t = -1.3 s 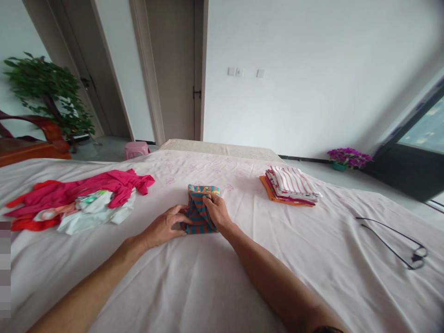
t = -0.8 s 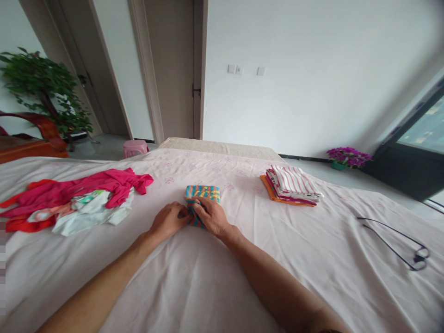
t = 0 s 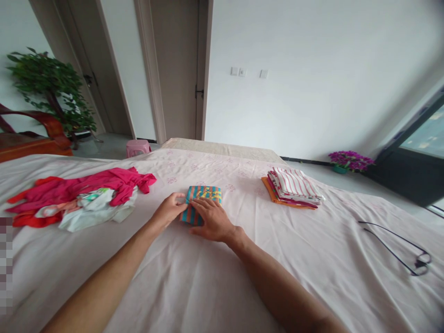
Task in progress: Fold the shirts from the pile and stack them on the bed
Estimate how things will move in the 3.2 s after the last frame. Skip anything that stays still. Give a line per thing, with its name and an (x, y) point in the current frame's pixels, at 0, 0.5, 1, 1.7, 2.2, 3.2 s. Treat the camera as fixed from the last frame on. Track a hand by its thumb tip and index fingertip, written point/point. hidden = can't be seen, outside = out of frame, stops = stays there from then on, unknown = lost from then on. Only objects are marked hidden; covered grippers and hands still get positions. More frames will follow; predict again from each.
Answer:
left hand: (191, 204)/(186, 196) (179, 230)/(192, 220) (188, 217)/(190, 219) (173, 221)/(177, 214) (203, 203)/(205, 194) (183, 211)/(181, 201)
right hand: (189, 233)/(189, 203) (197, 210)/(192, 208) (193, 219)/(188, 206) (192, 224)/(183, 216) (204, 197)/(203, 187) (219, 201)/(223, 196)

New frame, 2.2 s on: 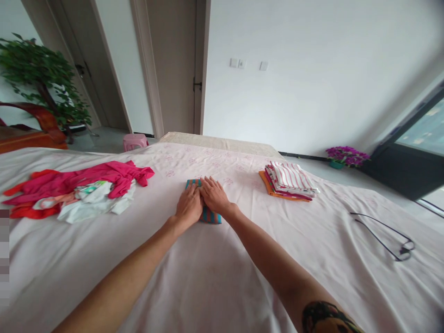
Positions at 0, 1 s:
left hand: (201, 195)/(202, 187) (181, 202)/(179, 193)
right hand: (201, 189)/(201, 179) (216, 193)/(221, 189)

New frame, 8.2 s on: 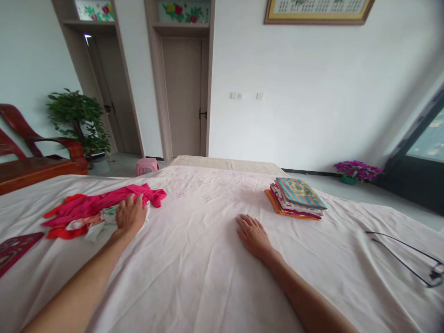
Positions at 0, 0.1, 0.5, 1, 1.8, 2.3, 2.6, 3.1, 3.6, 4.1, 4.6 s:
magenta shirt: (108, 202) (107, 201) (123, 194) (202, 220) (197, 220) (224, 236) (224, 244) (218, 239) (221, 245) (221, 232) (222, 221)
left hand: (146, 206)/(143, 196) (141, 207)/(138, 201) (163, 186)/(161, 184) (192, 216)/(191, 210) (181, 218)/(180, 215) (222, 240)/(225, 243) (202, 216)/(204, 214) (188, 206)/(191, 204) (190, 224)/(190, 218) (172, 203)/(169, 201) (171, 185)/(167, 182)
right hand: (240, 229)/(236, 219) (240, 229)/(236, 219) (241, 228)/(237, 219) (249, 220)/(245, 215) (245, 229)/(241, 228) (272, 212)/(266, 209) (271, 213)/(265, 213) (264, 225)/(257, 215) (262, 224)/(259, 215) (277, 206)/(276, 212) (280, 186)/(282, 189)

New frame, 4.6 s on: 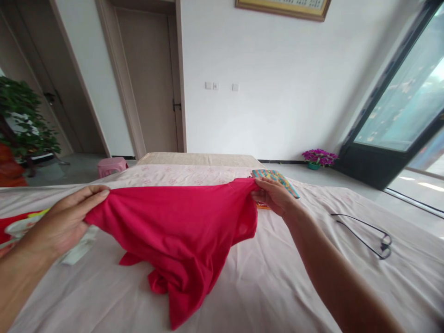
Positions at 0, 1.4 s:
magenta shirt: (180, 236) (182, 204)
left hand: (111, 194)/(109, 189) (154, 208)/(154, 206)
right hand: (253, 181)/(256, 183) (208, 203)/(208, 200)

